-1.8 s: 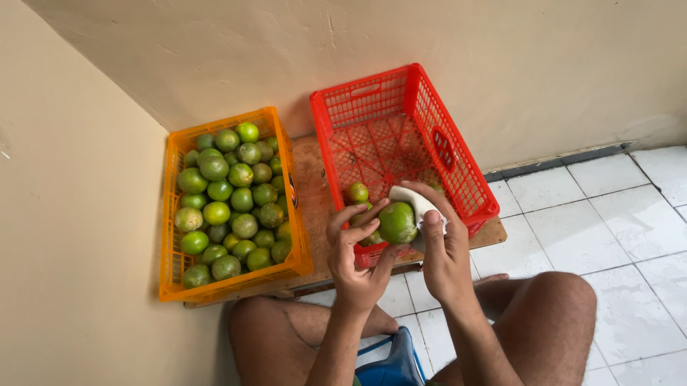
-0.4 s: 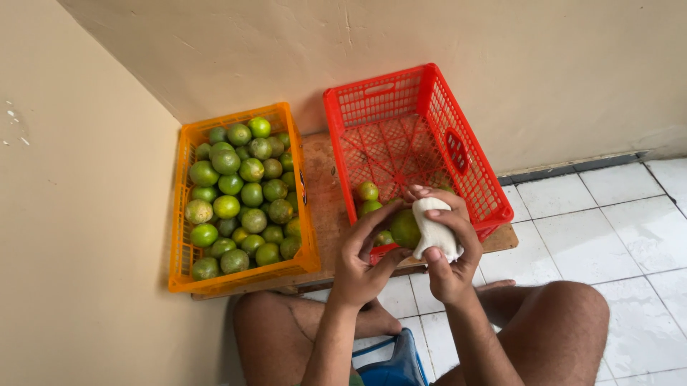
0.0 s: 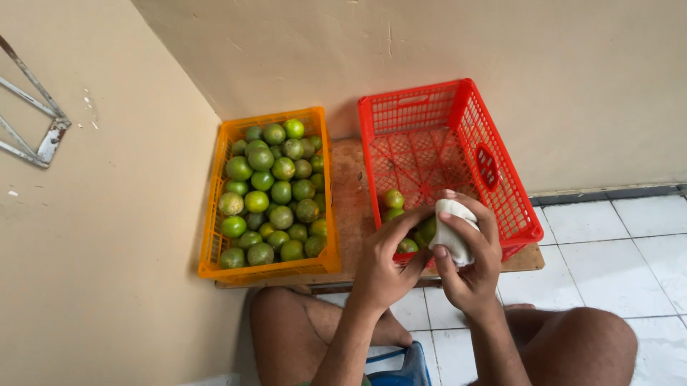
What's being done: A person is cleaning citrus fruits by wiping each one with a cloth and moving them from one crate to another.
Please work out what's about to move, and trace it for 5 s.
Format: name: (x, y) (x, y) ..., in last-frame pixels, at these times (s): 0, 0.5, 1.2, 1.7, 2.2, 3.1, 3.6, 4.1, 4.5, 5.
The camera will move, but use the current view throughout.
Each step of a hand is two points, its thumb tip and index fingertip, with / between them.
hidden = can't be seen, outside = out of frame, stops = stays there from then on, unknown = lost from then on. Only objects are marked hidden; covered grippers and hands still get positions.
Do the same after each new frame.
white cloth: (455, 228) (487, 227) (480, 224) (514, 194) (506, 193) (504, 198) (501, 195) (493, 191) (490, 182) (488, 176)
yellow-green citrus fruit: (428, 228) (458, 232) (448, 216) (430, 176) (418, 196) (412, 198) (414, 199) (414, 198) (413, 198) (427, 197)
left hand: (440, 245)/(434, 207) (460, 254)/(453, 212) (459, 235)/(438, 196) (433, 191)/(434, 160) (420, 198)/(420, 187) (417, 201)/(420, 194) (416, 199)/(412, 187) (417, 199)/(414, 191) (415, 198)/(413, 192) (435, 185)/(450, 161)
right hand: (439, 245)/(442, 213) (477, 245)/(475, 208) (464, 243)/(477, 207) (511, 197)/(525, 172) (508, 196)/(517, 172) (501, 198)/(509, 174) (500, 197)/(509, 173) (490, 189)/(494, 167) (484, 181)/(487, 163) (484, 172)/(482, 156)

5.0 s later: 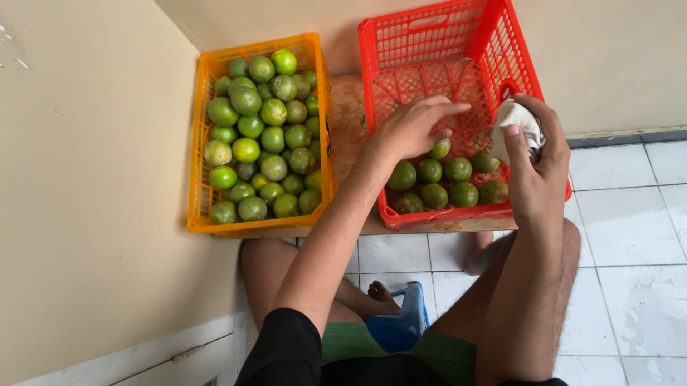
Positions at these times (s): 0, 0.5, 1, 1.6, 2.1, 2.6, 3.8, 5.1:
white cloth: (517, 129) (519, 131) (530, 131) (527, 132) (529, 131) (530, 131) (532, 131) (530, 138)
green citrus fruit: (302, 161) (302, 161) (302, 161) (302, 161) (302, 161) (302, 161) (302, 161) (343, 123)
left hand: (448, 133)/(470, 104) (421, 140)/(430, 147) (421, 132)/(427, 140) (422, 135)/(435, 147) (425, 133)/(436, 142) (423, 128)/(423, 136) (423, 132)/(427, 143) (358, 145)/(325, 116)
right hand: (513, 123)/(513, 101) (516, 128)/(514, 104) (533, 129)/(535, 100) (527, 130)/(530, 103) (528, 130)/(531, 103) (529, 131)/(532, 103) (533, 130)/(535, 102) (527, 137)/(533, 110)

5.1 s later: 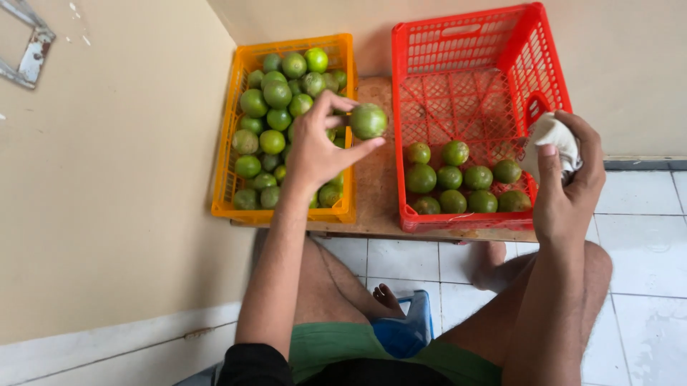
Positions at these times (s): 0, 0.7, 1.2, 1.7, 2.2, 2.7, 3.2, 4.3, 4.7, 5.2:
white cloth: (553, 145) (522, 149) (520, 151) (501, 140) (484, 135) (487, 132) (490, 136) (488, 132) stops
green citrus fruit: (368, 120) (493, 150) (468, 148) (464, 135) (462, 143) (465, 143) (466, 143) (465, 138) stops
left hand: (382, 142)/(352, 112) (498, 177)/(508, 131) (486, 169)/(477, 128) (477, 153)/(470, 109) (477, 164)/(474, 125) (464, 162)/(471, 125) (467, 165)/(469, 125) (473, 161)/(472, 116) stops
right hand: (550, 143)/(557, 118) (507, 157)/(517, 118) (506, 150)/(513, 116) (490, 146)/(493, 109) (466, 142)/(470, 106) (470, 144)/(475, 107) (475, 141)/(477, 108) (473, 134)/(482, 98) (471, 135)/(478, 100) (468, 144)/(477, 105)

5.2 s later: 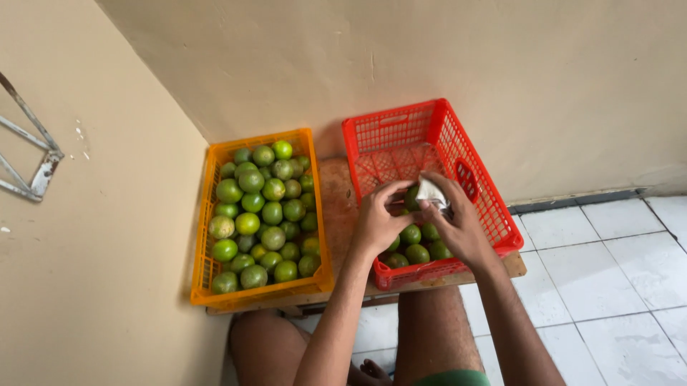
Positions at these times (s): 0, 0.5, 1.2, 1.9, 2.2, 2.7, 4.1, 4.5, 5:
white cloth: (430, 192) (440, 192) (443, 191) (447, 191) (442, 193) (444, 191) (435, 200) (437, 193) (435, 192)
green citrus fruit: (415, 198) (422, 203) (425, 201) (428, 205) (425, 203) (427, 203) (413, 200) stops
left hand: (426, 216)/(416, 183) (431, 221)/(423, 187) (429, 214)/(426, 184) (432, 221)/(431, 188) (427, 220)/(425, 188) (429, 220)/(425, 191) (428, 220)/(403, 194) stops
right hand: (421, 205)/(421, 176) (432, 193)/(422, 171) (435, 190)/(421, 176) (440, 194)/(431, 172) (435, 201)/(429, 175) (438, 203)/(433, 173) (424, 214)/(427, 171) (433, 204)/(428, 171) (428, 205)/(427, 170)

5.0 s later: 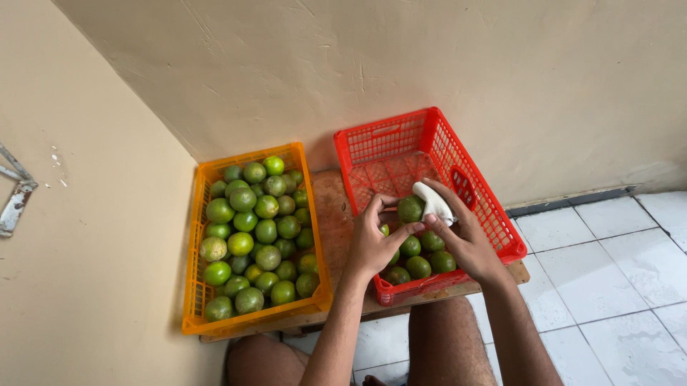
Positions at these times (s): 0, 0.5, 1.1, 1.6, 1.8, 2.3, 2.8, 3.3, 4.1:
left hand: (423, 223)/(403, 206) (423, 224)/(404, 204) (423, 228)/(410, 191) (423, 220)/(408, 187) (423, 223)/(408, 191) (420, 223)/(407, 196) (421, 224)/(409, 189) (420, 225)/(401, 198) (423, 227)/(405, 185)

